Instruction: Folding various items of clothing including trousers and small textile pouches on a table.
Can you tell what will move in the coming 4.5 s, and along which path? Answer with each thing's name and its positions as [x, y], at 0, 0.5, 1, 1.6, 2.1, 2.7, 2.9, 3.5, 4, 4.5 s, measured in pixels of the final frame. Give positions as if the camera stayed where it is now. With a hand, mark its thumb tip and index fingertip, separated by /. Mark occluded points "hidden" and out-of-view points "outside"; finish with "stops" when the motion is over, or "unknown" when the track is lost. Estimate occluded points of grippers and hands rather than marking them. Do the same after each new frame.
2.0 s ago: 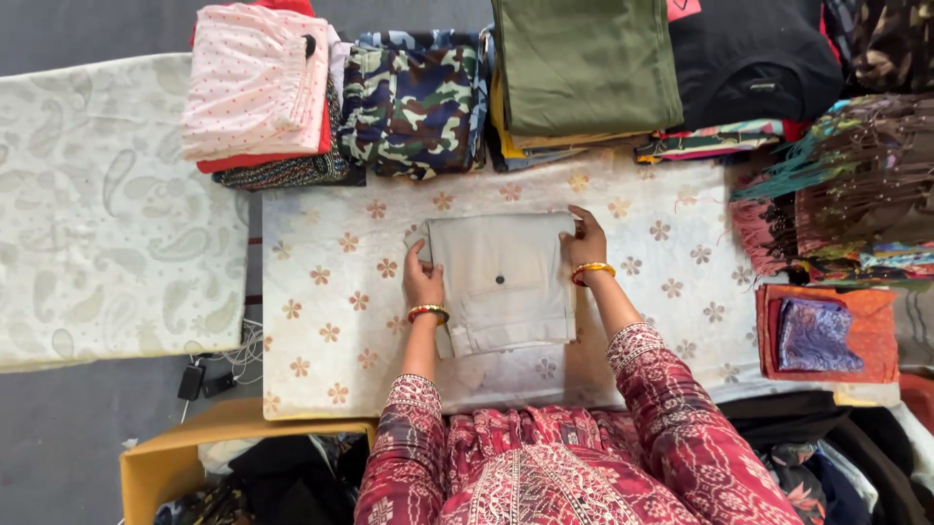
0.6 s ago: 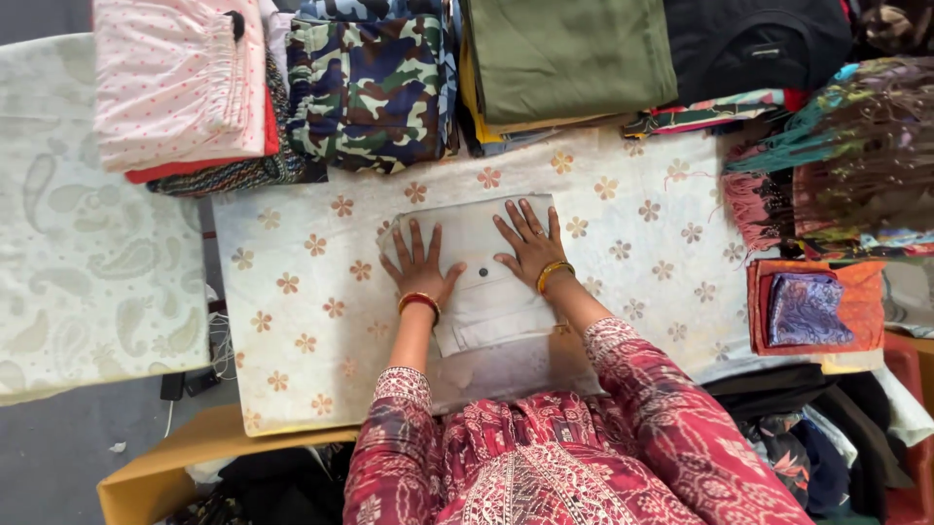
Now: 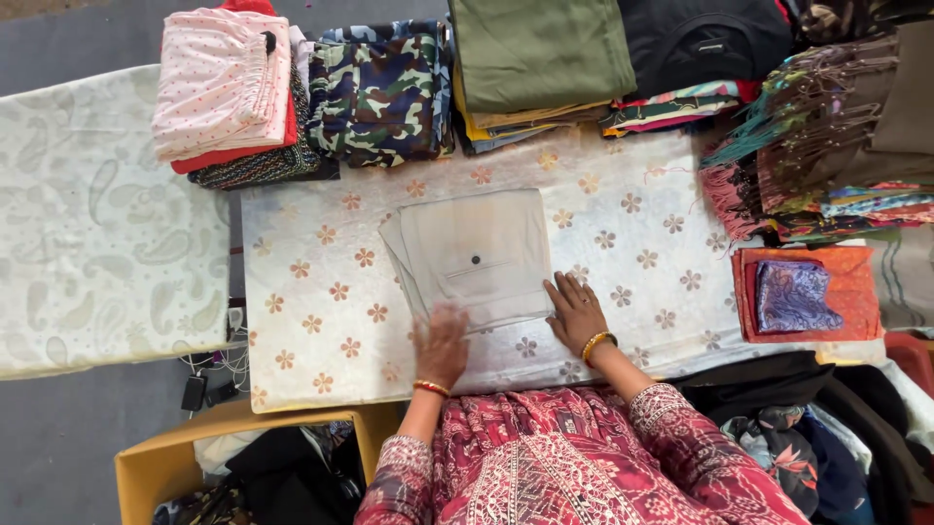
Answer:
folded cream trousers: [471, 260] [469, 259] [521, 212] [481, 264] [477, 259] [479, 261] [479, 264] [493, 270] [488, 275] [480, 266]
left hand: [467, 339]/[467, 308] [480, 312]/[498, 290] [489, 245]/[485, 221] [479, 296]/[480, 275] [450, 253]/[427, 224] [438, 252]/[412, 228] [438, 259]/[398, 234] [454, 285]/[428, 279] [453, 247]/[440, 226] [429, 297]/[401, 290]
right hand: [547, 319]/[545, 281] [562, 333]/[561, 295] [593, 307]/[604, 283] [538, 303]/[537, 280] [509, 295]/[506, 262] [510, 297]/[506, 265] [514, 300]/[510, 267] [555, 293]/[566, 264] [515, 349]/[507, 332] [546, 269]/[557, 249]

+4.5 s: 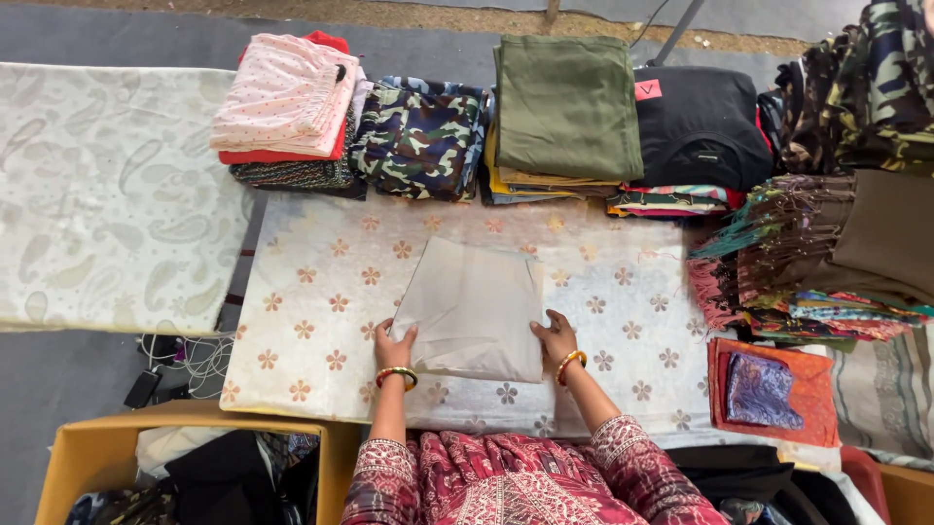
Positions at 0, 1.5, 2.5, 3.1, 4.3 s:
folded cream trousers: [470, 311] [452, 345] [575, 101] stops
left hand: [416, 329]/[390, 317] [434, 374]/[410, 356] [530, 135]/[502, 96] [474, 271]/[473, 243] unknown
right hand: [532, 324]/[545, 310] [518, 349]/[513, 334] [624, 147]/[641, 135] [579, 267]/[601, 253] [527, 368]/[533, 344]

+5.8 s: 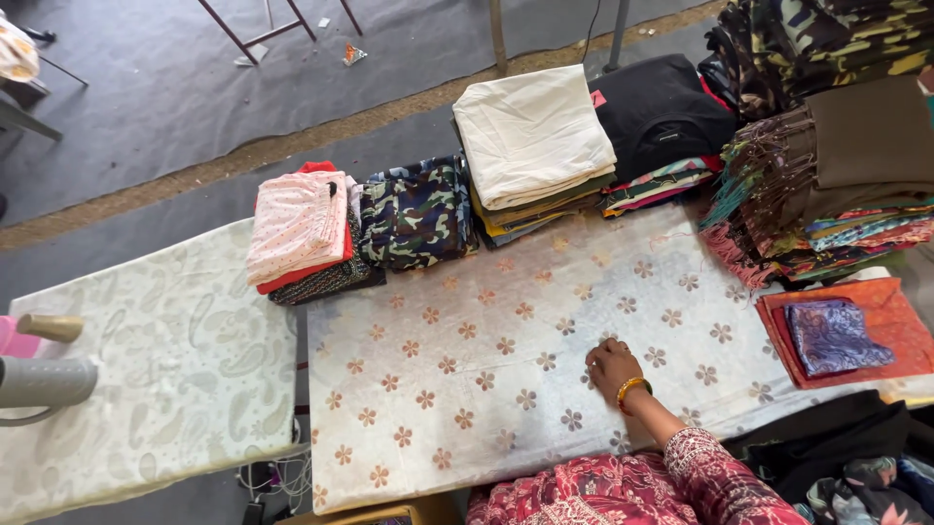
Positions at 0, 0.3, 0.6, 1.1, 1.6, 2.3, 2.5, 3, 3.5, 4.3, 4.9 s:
small dark plaid cloth: hidden [237, 500] [540, 318] [548, 346] [549, 342] [582, 313] [592, 315] [587, 310] [566, 275] [564, 326] [561, 319]
right hand: [593, 367]/[590, 364] [595, 360]/[592, 357] [597, 356]/[597, 334] [615, 335]/[610, 331] [585, 355]/[577, 340] [622, 348]/[615, 340] [637, 350]/[629, 342] [638, 329]/[641, 316] [635, 284]/[631, 273] [570, 357]/[563, 335] [565, 333]/[561, 304]

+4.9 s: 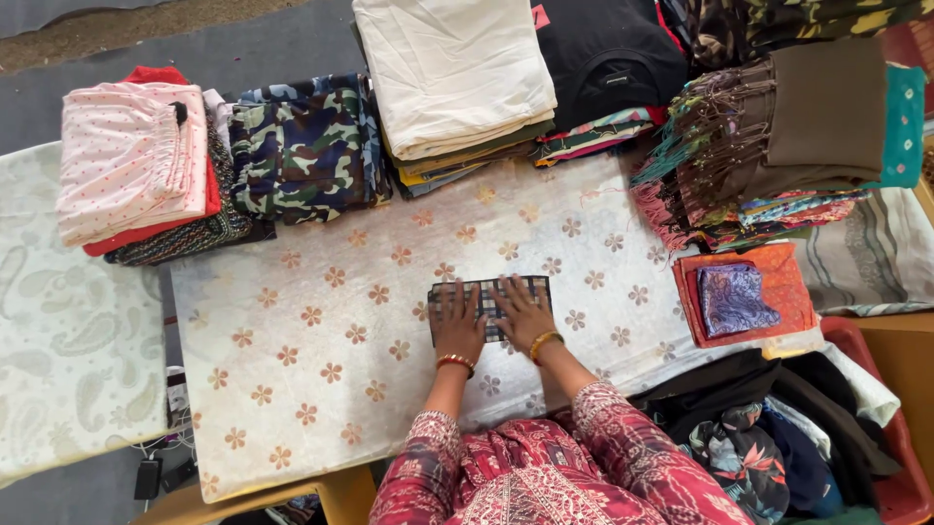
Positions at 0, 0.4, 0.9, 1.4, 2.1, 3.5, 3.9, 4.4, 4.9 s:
small dark plaid cloth: [490, 306] [489, 310] [488, 315] [496, 315] [493, 322] [465, 328] [461, 328] [459, 326] [455, 320]
left hand: [486, 316]/[476, 284] [475, 323]/[452, 291] [451, 325]/[428, 308] [450, 335]/[439, 338] [498, 348]/[503, 334] [443, 346]/[430, 316] [447, 330]/[426, 305] [436, 337]/[427, 305] [429, 332]/[426, 305]
right hand: [495, 321]/[492, 288] [519, 316]/[526, 282] [522, 317]/[529, 281] [552, 332]/[562, 313] [542, 340]/[555, 315] [475, 374]/[470, 353] [473, 378]/[467, 343] [475, 377]/[471, 341] [469, 387]/[456, 351]

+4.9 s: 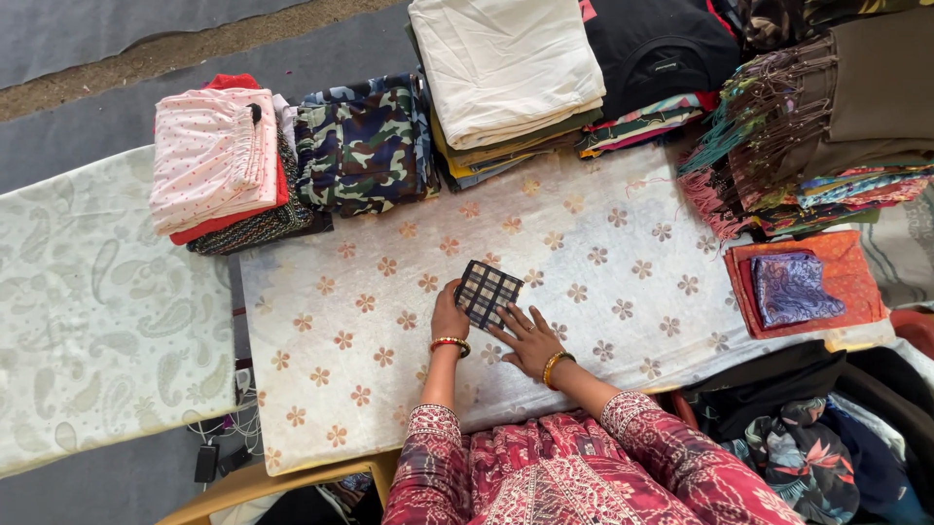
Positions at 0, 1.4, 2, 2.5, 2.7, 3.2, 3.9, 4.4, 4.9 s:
small dark plaid cloth: [487, 295] [492, 302] [492, 297] [486, 289] [485, 289] [485, 300] [484, 305] [738, 263] [782, 273]
left hand: [462, 306]/[459, 280] [466, 323]/[473, 295] [487, 329]/[484, 285] [471, 331]/[469, 270] [469, 333]/[468, 267] [467, 340]/[468, 273] [486, 344]/[470, 308] [462, 361]/[443, 326] [469, 364]/[445, 328]
right hand: [501, 359]/[488, 324] [507, 333]/[504, 318] [506, 327]/[506, 279] [509, 320]/[510, 268] [508, 322]/[508, 267] [514, 336]/[507, 275] [496, 322]/[517, 289] [753, 274]/[764, 277] [767, 291]/[774, 286]

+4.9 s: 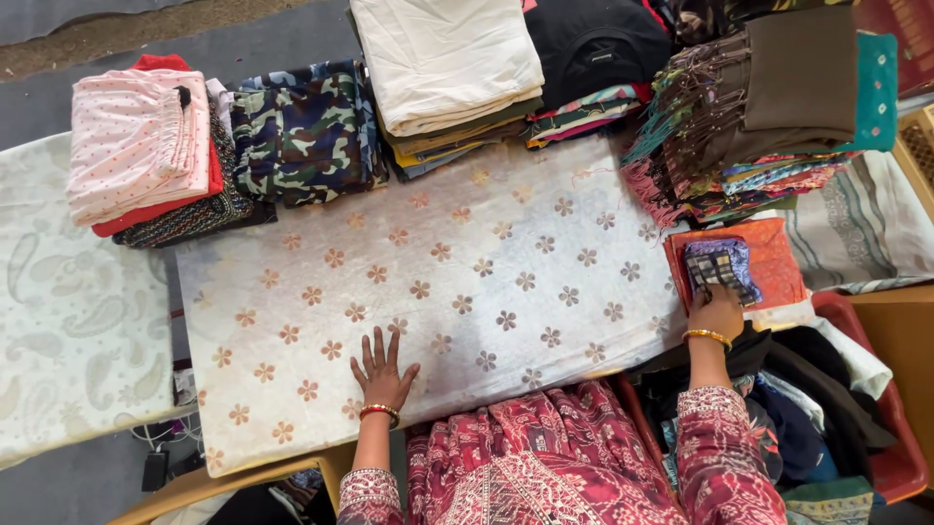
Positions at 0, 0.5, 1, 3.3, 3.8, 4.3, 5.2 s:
small dark plaid cloth: [714, 271] [756, 262] [727, 270] [729, 287] stops
right hand: [702, 289]/[708, 284] [769, 280]/[776, 271] [691, 283]/[710, 277] [528, 324]/[524, 307] [528, 314]/[526, 307] [525, 314]/[523, 306] [526, 301]/[519, 294]

